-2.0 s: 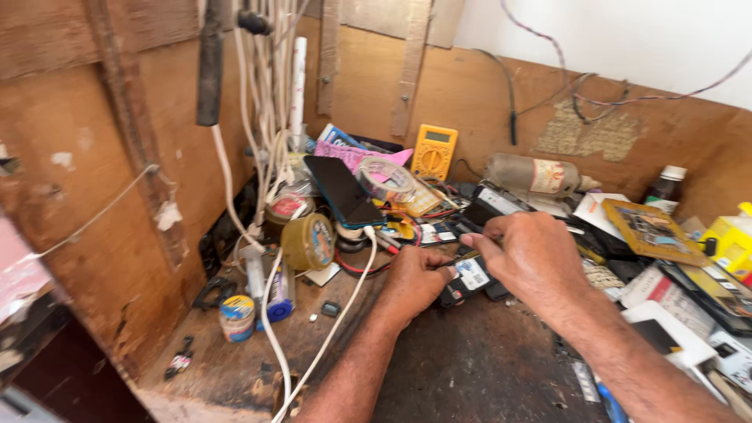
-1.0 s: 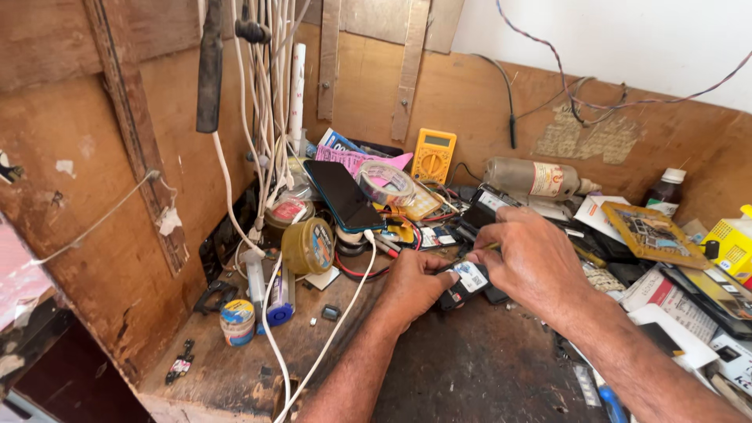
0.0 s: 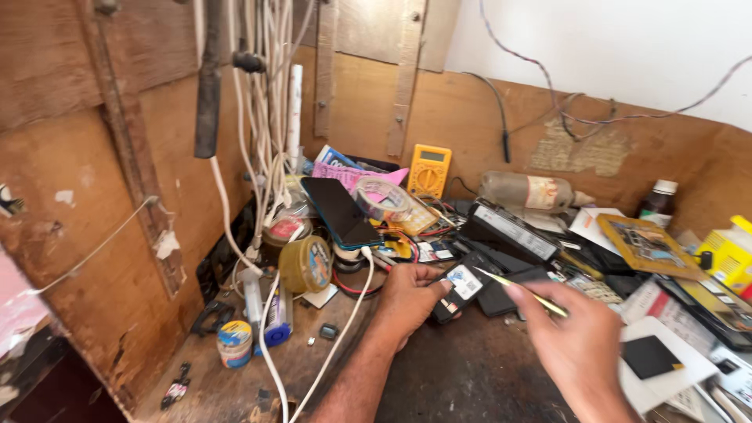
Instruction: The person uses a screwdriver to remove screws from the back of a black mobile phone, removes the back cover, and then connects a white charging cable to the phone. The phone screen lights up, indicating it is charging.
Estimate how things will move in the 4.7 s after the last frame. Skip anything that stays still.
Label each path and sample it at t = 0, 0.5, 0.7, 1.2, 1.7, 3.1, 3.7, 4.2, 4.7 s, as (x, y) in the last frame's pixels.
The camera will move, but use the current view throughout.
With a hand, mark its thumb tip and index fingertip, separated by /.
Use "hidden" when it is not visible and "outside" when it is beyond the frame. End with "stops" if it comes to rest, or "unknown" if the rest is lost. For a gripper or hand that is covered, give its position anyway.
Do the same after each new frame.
black keypad mobile phone: (459, 288) (438, 268) (441, 270) (429, 267) (427, 268) (443, 271) (447, 265) (446, 274) (449, 275)
yellow-green screwdriver: (526, 294) (498, 331) (491, 332) (485, 331) (485, 321) stops
flat black phone battery: (650, 357) (650, 357) (650, 357) (650, 357) hidden (508, 287) (450, 278) stops
left hand: (449, 285)/(452, 280) (426, 269)/(423, 259) (430, 269)/(438, 269) (424, 269)/(433, 257) (409, 255)/(427, 255) (423, 262)/(437, 244) (426, 262)/(439, 242) (435, 264)/(442, 248) (442, 276)/(444, 248)
right hand: (515, 290)/(524, 289) (483, 329)/(496, 329) (472, 332)/(488, 328) (467, 329)/(482, 329) (569, 322)/(588, 316) (521, 287)/(522, 267) (459, 274)/(465, 260) (455, 274)/(459, 257) (465, 264)/(466, 264)

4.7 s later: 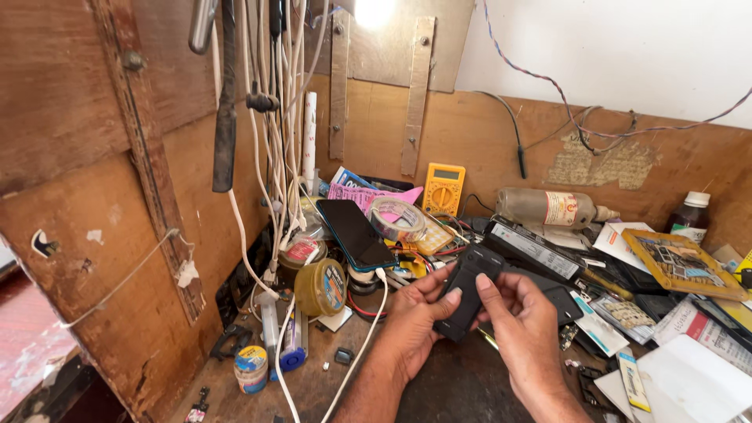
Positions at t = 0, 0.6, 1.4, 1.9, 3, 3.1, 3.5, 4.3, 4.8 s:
teal-edged black smartphone: (355, 234) (355, 234) (355, 234) (355, 234) (355, 234) (355, 234) (355, 234) (339, 209) (344, 217)
left hand: (460, 295)/(461, 266) (457, 278)/(467, 278) (466, 293)/(470, 277) (438, 276)/(461, 277) (442, 315)/(449, 279) (439, 325)/(449, 284) (455, 306)/(437, 272) (397, 241)/(322, 209) (386, 239)/(310, 204)
right hand: (484, 282)/(485, 282) (497, 284)/(483, 296) (480, 295)/(477, 298) (497, 309)/(503, 306) (482, 328)/(494, 329) (483, 329)/(494, 330) (484, 328)/(497, 328) (491, 321)/(502, 319) (490, 319)/(499, 318)

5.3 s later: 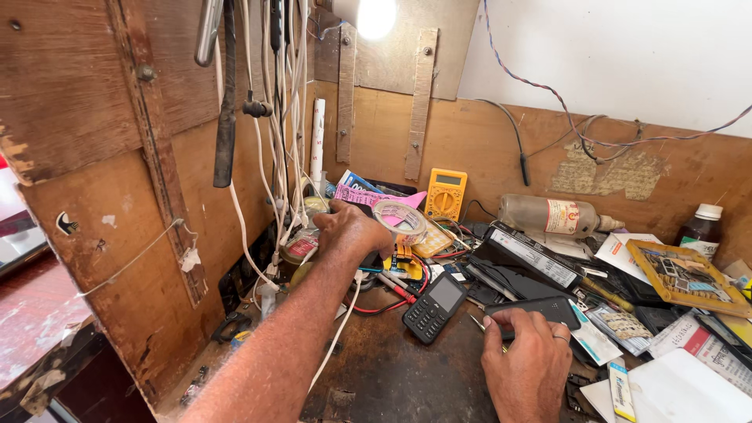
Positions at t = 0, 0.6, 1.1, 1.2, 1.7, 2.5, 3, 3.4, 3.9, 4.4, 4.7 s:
teal-edged black smartphone: (362, 223) (382, 224) (391, 238) (391, 238) (391, 238) (379, 218) (369, 219) (367, 218) (370, 223) (369, 224) (360, 242)
white charging cable: (338, 335) (358, 344) (382, 349) (384, 349) (384, 358) (396, 375) (419, 365) (419, 363) (413, 366) (413, 371) (409, 378)
left hand: (386, 256)/(323, 206) (412, 241)/(345, 215) (426, 252)/(358, 244) (427, 251)/(358, 245) (427, 252)/(356, 239) (410, 238)/(344, 205) (404, 243)/(333, 209) (400, 243)/(332, 208) (402, 249)/(340, 211) (404, 250)/(343, 209) (408, 239)/(363, 192)
right hand: (489, 326)/(498, 325) (464, 311)/(476, 314) (413, 292)/(412, 313) (413, 290)/(406, 313) (409, 291)/(398, 318) (426, 304)/(412, 323) (434, 311)/(420, 330) (430, 315)/(418, 330) (440, 310)/(423, 326) (455, 311)/(437, 323) (457, 314)/(438, 323)

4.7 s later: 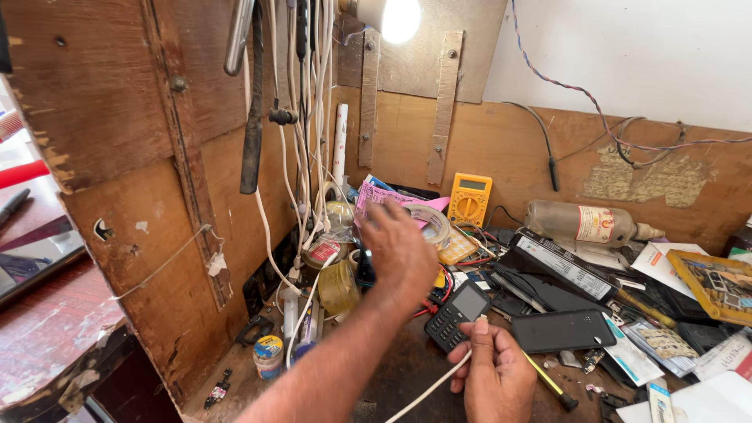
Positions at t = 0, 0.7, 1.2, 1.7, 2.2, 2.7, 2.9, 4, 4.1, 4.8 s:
black keypad mobile phone: (457, 315) (468, 314) (457, 274) (469, 283) (460, 281) (454, 269) (450, 282) (461, 296) stops
white charging cable: (431, 389) (437, 406) (438, 411) (432, 409) (429, 411) (430, 408) (432, 402) (448, 321) stops
left hand: (430, 245)/(385, 197) (479, 338)/(452, 301) (461, 279)/(463, 265) (470, 284)/(471, 266) (470, 290)/(445, 248) (465, 289)/(421, 235) (461, 299)/(427, 245) (455, 317)/(462, 314) (459, 324)/(467, 321) (457, 324)/(465, 326)
right hand: (481, 323)/(461, 332) (504, 325)/(490, 319) (479, 321)/(484, 314) (479, 316)/(487, 310) (478, 317)/(486, 312) (480, 320)/(485, 316) (480, 319)/(486, 316) (502, 332)/(507, 323) (540, 338)/(540, 332) (639, 321)/(636, 323)

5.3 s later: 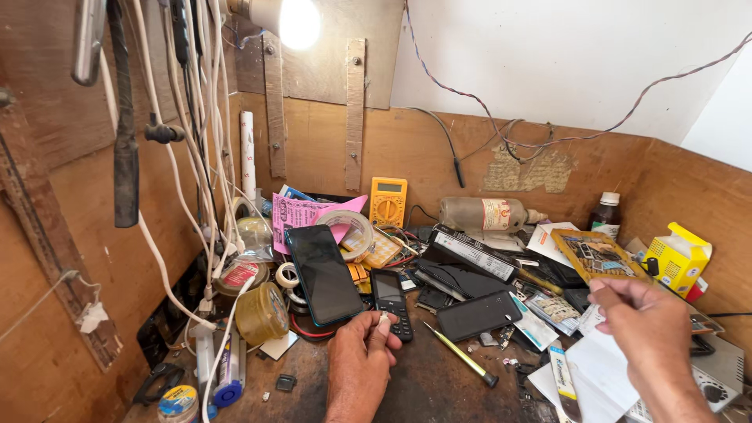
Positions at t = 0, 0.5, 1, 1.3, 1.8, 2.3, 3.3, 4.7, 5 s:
white charging cable: (383, 321) (384, 320) (401, 321) (401, 317) (402, 321) (398, 318) (399, 319) (404, 320) (400, 343)
left hand: (385, 322)/(395, 324) (386, 321)/(393, 325) (405, 319)/(411, 329) (404, 316)/(413, 327) (404, 321)/(416, 329) (400, 317)/(412, 331) (401, 319)/(412, 329) (404, 320)/(418, 324) (403, 319)/(419, 331)
right hand: (594, 287)/(593, 283) (601, 275)/(601, 271) (424, 310)/(419, 301) (409, 306)/(408, 307) (409, 295)/(404, 315) (415, 307)/(411, 303) (412, 314)/(411, 309) (416, 310)/(410, 310) (424, 302)/(413, 308)

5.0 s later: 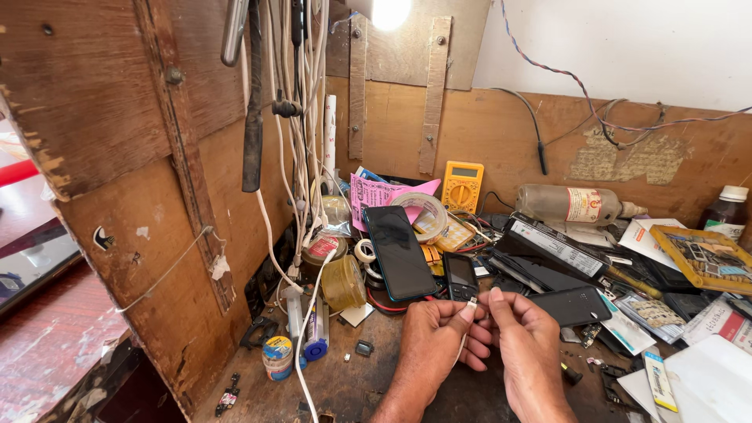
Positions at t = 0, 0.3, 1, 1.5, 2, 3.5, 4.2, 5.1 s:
black keypad mobile phone: (462, 281) (462, 281) (462, 281) (462, 281) (462, 281) (462, 281) hidden (455, 257)
white charging cable: (465, 329) (471, 309) (470, 307) (470, 311) (470, 307) (461, 311) (465, 361) (450, 376)
left hand: (470, 306)/(486, 319) (473, 309)/(487, 322) (471, 307)/(485, 320) (471, 309)/(484, 321) (471, 307)/(483, 320) (464, 307)/(471, 314) (468, 296)/(440, 272) (455, 269)/(454, 269)
right hand: (493, 291)/(480, 297) (481, 297)/(476, 304) (484, 302)/(478, 299) (483, 304)/(479, 301) (483, 302)/(478, 297) (476, 304)/(465, 300) (506, 297)/(501, 279) (496, 294)/(487, 285)

